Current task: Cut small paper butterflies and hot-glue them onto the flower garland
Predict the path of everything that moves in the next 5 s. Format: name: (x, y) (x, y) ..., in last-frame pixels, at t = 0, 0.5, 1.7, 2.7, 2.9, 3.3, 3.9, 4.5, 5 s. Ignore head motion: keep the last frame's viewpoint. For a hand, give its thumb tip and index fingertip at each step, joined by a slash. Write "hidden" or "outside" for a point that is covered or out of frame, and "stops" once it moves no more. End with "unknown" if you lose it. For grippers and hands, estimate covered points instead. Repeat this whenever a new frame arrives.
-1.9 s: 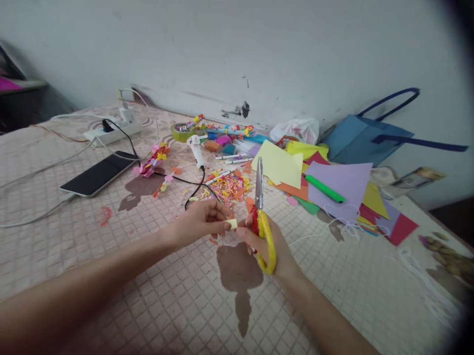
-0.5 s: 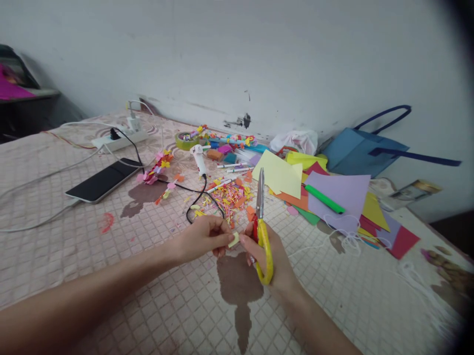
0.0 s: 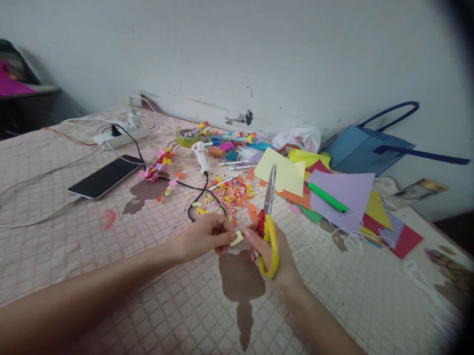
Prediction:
scissors with yellow and red handles: (267, 218) (264, 221) (265, 221) (250, 230) (251, 229) (249, 230) (245, 229) stops
small pale yellow paper piece: (237, 238) (238, 236) (232, 221) (224, 187) (230, 183) (229, 187) (224, 187) stops
left hand: (241, 237)/(232, 242) (242, 237)/(233, 243) (237, 219)/(228, 226) (226, 186)/(221, 192) (231, 183)/(226, 189) (231, 186)/(227, 194) (226, 186)/(224, 195) stops
right hand: (243, 229)/(251, 232) (242, 232)/(250, 233) (247, 227)/(250, 234) (242, 237)/(245, 250) (241, 238)/(247, 249) (239, 238)/(245, 249) (233, 238)/(241, 249) stops

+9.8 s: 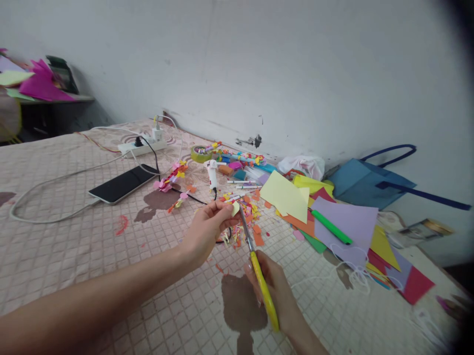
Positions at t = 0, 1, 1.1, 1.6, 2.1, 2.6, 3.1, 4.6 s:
scissors with yellow and red handles: (253, 253) (255, 254) (255, 254) (267, 250) (278, 242) (276, 243) (255, 255) (259, 251)
small pale yellow paper piece: (236, 208) (236, 210) (236, 210) (242, 220) (254, 248) (251, 250) (238, 213) (239, 215)
left hand: (237, 206)/(233, 212) (238, 208)/(232, 212) (238, 208)/(232, 212) (243, 216)/(238, 222) (258, 246)/(250, 251) (256, 246)/(247, 250) (241, 212)/(234, 216) (241, 214)/(236, 219)
right hand: (241, 263)/(251, 275) (243, 264)/(253, 276) (242, 265)/(253, 277) (259, 252)/(256, 268) (254, 253)/(261, 254) (257, 251)/(261, 256) (244, 263)/(252, 276) (252, 254)/(251, 271)

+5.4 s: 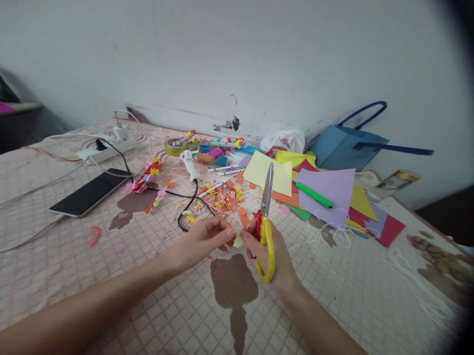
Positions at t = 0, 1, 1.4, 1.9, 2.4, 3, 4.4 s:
scissors with yellow and red handles: (265, 219) (241, 234) (237, 237) stops
small pale yellow paper piece: (238, 240) (215, 201) (210, 198) stops
left hand: (237, 233)/(234, 239) (216, 201)/(211, 208) (213, 197)/(207, 205) (213, 198)/(208, 205) (213, 199)/(208, 205) (212, 198)/(208, 203) (210, 194)/(206, 201)
right hand: (240, 231)/(249, 235) (231, 242)/(239, 254) (225, 247)/(236, 257) (225, 247)/(236, 256) (224, 247)/(236, 256) (224, 249)/(238, 256) (228, 247)/(238, 259)

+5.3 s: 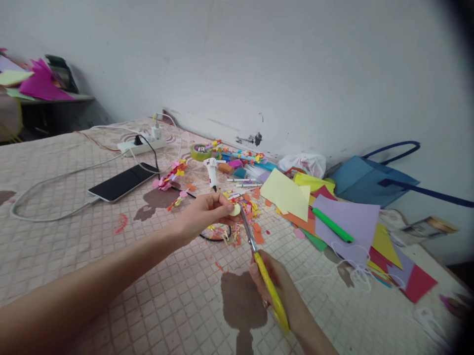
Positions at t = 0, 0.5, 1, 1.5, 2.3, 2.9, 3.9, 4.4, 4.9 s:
scissors with yellow and red handles: (256, 254) (255, 253) (277, 239) (278, 239) (254, 253) (255, 254) (255, 253) (256, 252) (270, 243)
small pale yellow paper piece: (236, 209) (236, 208) (252, 242) (251, 246) (237, 212) (237, 212) (237, 212) (237, 212) (247, 266)
left hand: (238, 207)/(232, 212) (239, 206)/(232, 213) (253, 240)/(248, 247) (254, 249)/(246, 252) (240, 211)/(234, 217) (239, 211)/(234, 217) (239, 211)/(233, 216) (239, 212)/(234, 216) (254, 266)/(245, 266)
right hand: (243, 265)/(257, 278) (248, 262)/(252, 275) (252, 249)/(258, 247) (254, 248)/(260, 249) (243, 262)/(250, 274) (244, 264)/(252, 274) (244, 261)/(252, 273) (247, 260)/(254, 273) (252, 260)/(259, 258)

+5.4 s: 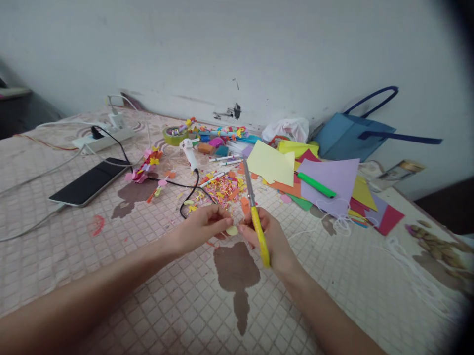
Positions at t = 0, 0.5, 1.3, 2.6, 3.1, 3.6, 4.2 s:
scissors with yellow and red handles: (254, 209) (263, 204) hidden (241, 225) stops
small pale yellow paper piece: (232, 230) (234, 219) (212, 186) stops
left hand: (236, 224)/(231, 227) (237, 222)/(229, 226) (215, 188)/(211, 194) (215, 189)/(211, 195) (213, 186)/(209, 192) (212, 185)/(209, 191) (212, 185)/(206, 190)

